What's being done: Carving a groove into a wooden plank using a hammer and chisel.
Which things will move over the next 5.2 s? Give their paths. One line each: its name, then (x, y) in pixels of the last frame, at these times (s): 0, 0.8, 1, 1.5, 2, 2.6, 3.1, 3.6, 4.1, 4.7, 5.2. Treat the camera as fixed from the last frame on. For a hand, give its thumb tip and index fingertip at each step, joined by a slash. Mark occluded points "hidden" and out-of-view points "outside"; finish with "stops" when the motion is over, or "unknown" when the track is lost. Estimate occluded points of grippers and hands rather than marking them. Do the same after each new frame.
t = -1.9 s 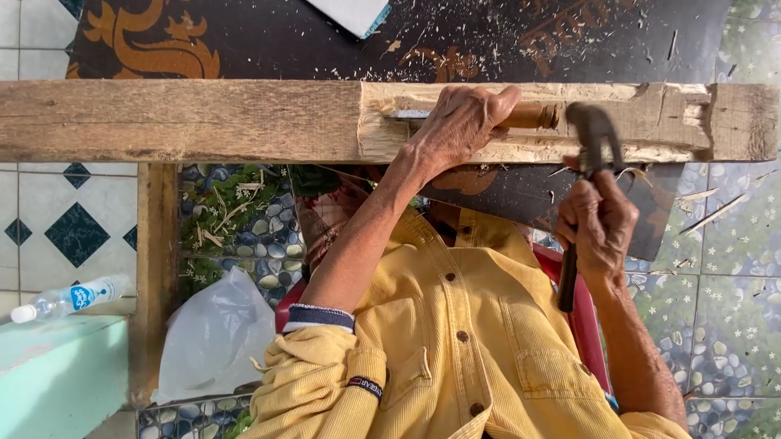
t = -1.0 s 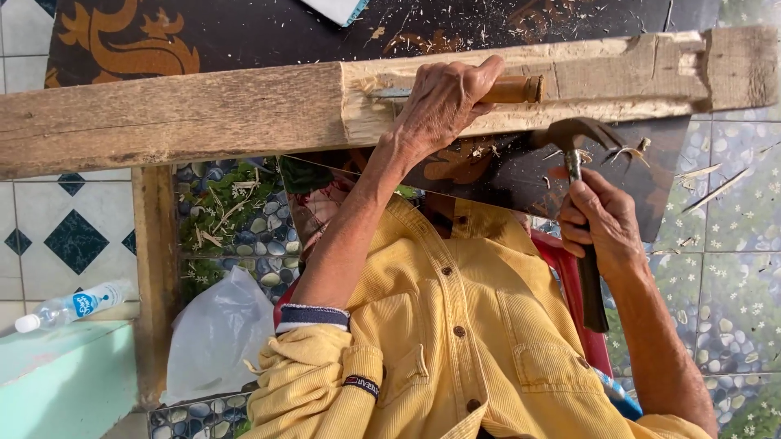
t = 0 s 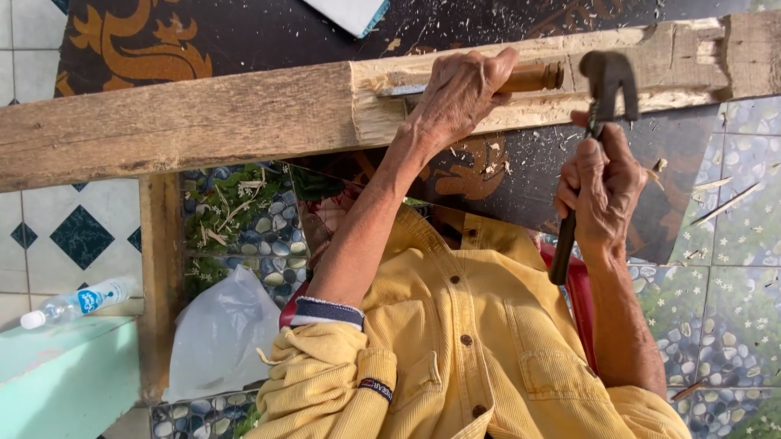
claw hammer with black grip: (587, 152) (589, 154) (590, 152) (618, 146) (617, 127) (604, 143) (670, 138) (638, 127) (598, 138) (636, 136) (589, 143)
wood-handled chisel: (476, 83) (470, 77) (476, 70) (469, 78) (471, 77) (466, 78) (465, 77) stops
left hand: (485, 68)/(504, 66) (497, 80)/(492, 76) (513, 69)/(512, 35) (504, 80)/(501, 47) (494, 80)/(504, 47) (526, 84)/(499, 56) (512, 83)/(505, 44) (508, 79)/(505, 43) (500, 85)/(501, 40) stops
right hand: (588, 143)/(572, 122) (583, 138)/(569, 124) (587, 153)/(573, 123) (618, 144)/(592, 139) (616, 130)/(594, 127) (605, 143)/(582, 142) (664, 133)/(648, 129) (627, 128)/(618, 128) (588, 139)/(574, 141) (627, 133)/(615, 132) (579, 148)/(566, 144)

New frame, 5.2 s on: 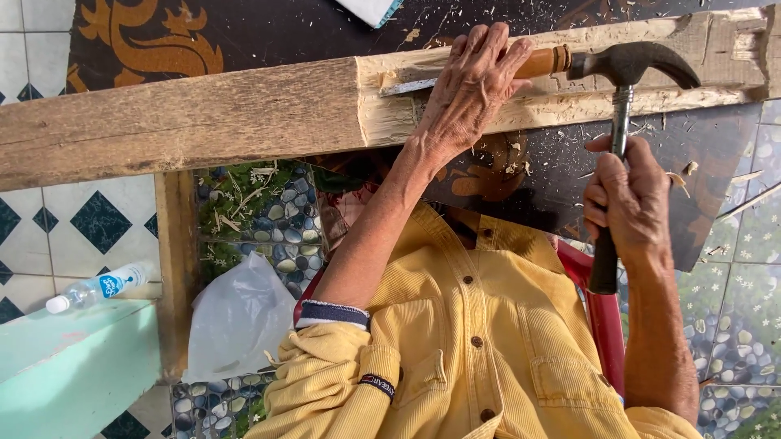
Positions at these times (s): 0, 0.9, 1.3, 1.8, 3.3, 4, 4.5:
claw hammer with black grip: (616, 152) (610, 153) (610, 151) (608, 150) (622, 148) (655, 146) (642, 136)
wood-handled chisel: (478, 73) (477, 57) (487, 60) (502, 84) (481, 77) stops
left hand: (523, 86)/(522, 37) (502, 67)/(508, 28) (504, 64)/(526, 36) (533, 97)/(544, 54) (518, 86)/(530, 41) (493, 81)/(523, 48) (492, 106)/(523, 44)
right hand: (605, 158)/(591, 152) (600, 152)/(585, 151) (598, 152)/(585, 151) (597, 152)/(584, 150) (623, 143)/(600, 145) (653, 142)/(630, 144) (631, 148)/(622, 144)

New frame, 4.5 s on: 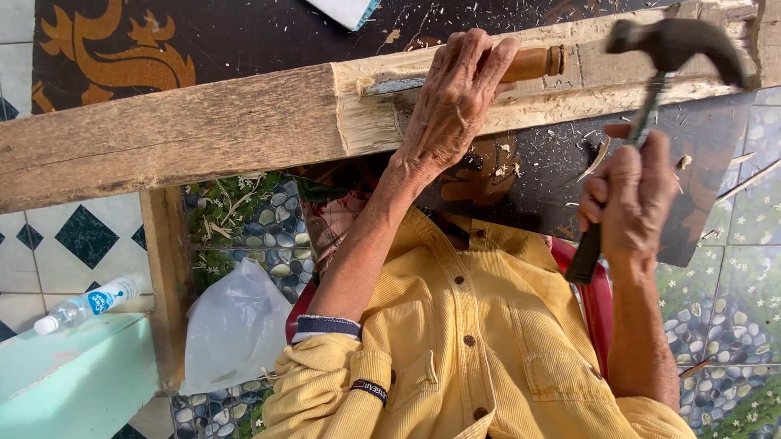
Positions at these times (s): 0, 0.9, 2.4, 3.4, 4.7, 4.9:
claw hammer with black grip: (635, 137) (602, 152) (588, 150) (612, 143) (585, 145) (621, 130)
wood-handled chisel: (467, 74) (457, 74) (451, 73) stops
left hand: (478, 110)/(509, 41) (496, 114)/(500, 41) (481, 84)/(491, 43) (487, 96)/(494, 47) (463, 79)/(487, 44) (480, 91)/(489, 42)
right hand: (624, 149)/(614, 144) (593, 157)/(576, 152) (577, 155)/(563, 153) (604, 142)/(589, 146) (574, 148)/(560, 147) (612, 135)/(598, 131)

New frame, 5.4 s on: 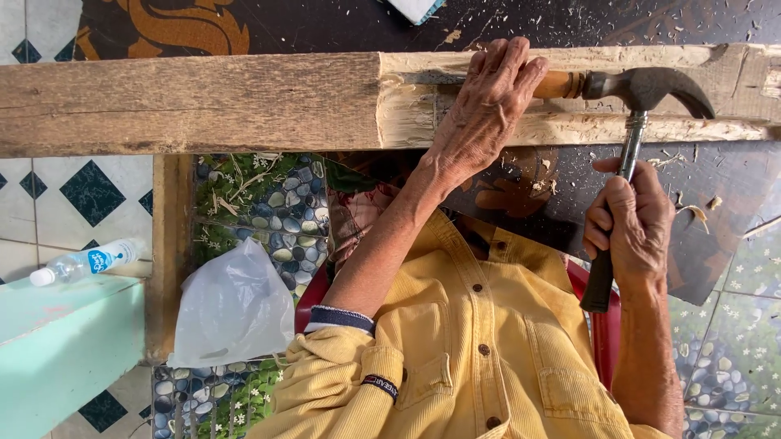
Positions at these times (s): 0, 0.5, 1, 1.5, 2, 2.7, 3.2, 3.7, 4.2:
wood-handled chisel: (491, 80) (510, 74) (494, 76) (497, 81) (497, 80) (498, 82) (501, 80) (379, 61) (354, 68)
left hand: (504, 91)/(539, 57) (537, 99)/(555, 51) (532, 94)/(533, 70) (537, 97)/(534, 72) (537, 96)/(535, 69) (537, 102)/(535, 75) (542, 97)/(544, 68) (452, 79)/(409, 42) (386, 66)/(377, 61)
right hand: (614, 174)/(597, 172) (628, 163)/(613, 159) (615, 164)/(600, 153) (611, 167)/(598, 155) (612, 167)/(600, 155) (611, 165)/(599, 155) (610, 162)/(598, 151) (612, 166)/(603, 157) (611, 166)/(602, 158)

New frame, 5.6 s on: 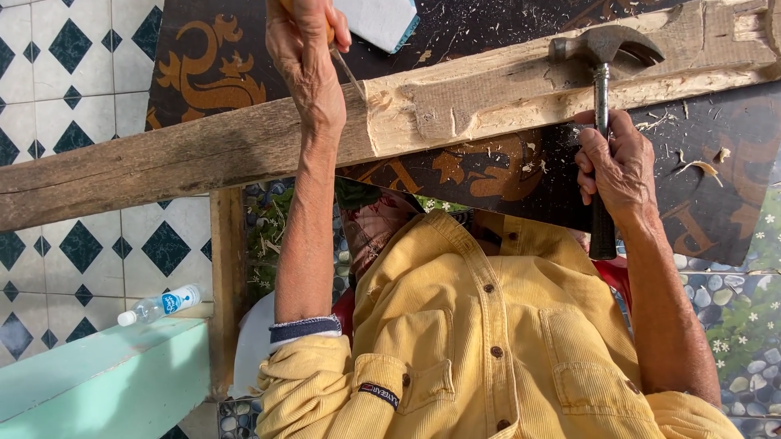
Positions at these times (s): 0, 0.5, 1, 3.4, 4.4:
claw hammer with black grip: (602, 128) (602, 127) (600, 128) hidden (566, 131)
wood-handled chisel: (320, 34) (318, 31) (314, 40) (369, 43) (309, 41)
left hand: (306, 8)/(327, 17) (288, 6)/outside (308, 18)/outside (406, 23)/(409, 25) (351, 33)/(334, 55)
right hand: (585, 130)/(579, 124) (586, 129)/(579, 123) (585, 129)/(578, 124) outside/(519, 9) (542, 135)/(527, 108)

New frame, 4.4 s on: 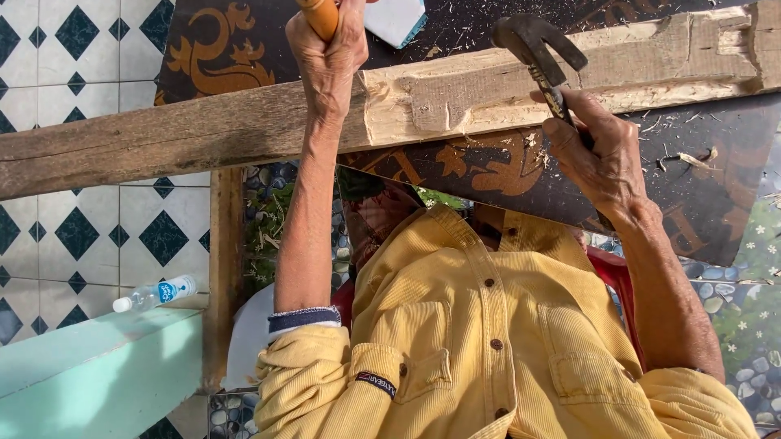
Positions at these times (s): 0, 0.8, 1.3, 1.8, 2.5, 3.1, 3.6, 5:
claw hammer with black grip: (571, 119) (501, 8) outside (462, 6) (556, 138) (603, 185) stops
wood-handled chisel: (325, 24) (378, 38) (375, 24) (372, 31) (312, 43) (275, 37) (251, 105) (257, 103)
long carved wooden plank: (366, 110) (366, 110) (366, 110) (366, 110) (366, 110) (366, 110) (372, 103) (383, 98)
left hand: (366, 18)/(347, 41) (419, 32)/(423, 31) (412, 9)/(414, 16) (404, 11)/(389, 34) (346, 20)/(356, 23) (304, 29)/(310, 29) (288, 92)/(277, 74) (282, 88)/(279, 74)
right hand: (548, 123)/(534, 97) (474, 37)/(463, 19) outside (487, 13)/(481, 2) (559, 147)/(552, 141) (590, 193)/(594, 175) (606, 150)/(624, 123) (534, 128)/(532, 32)

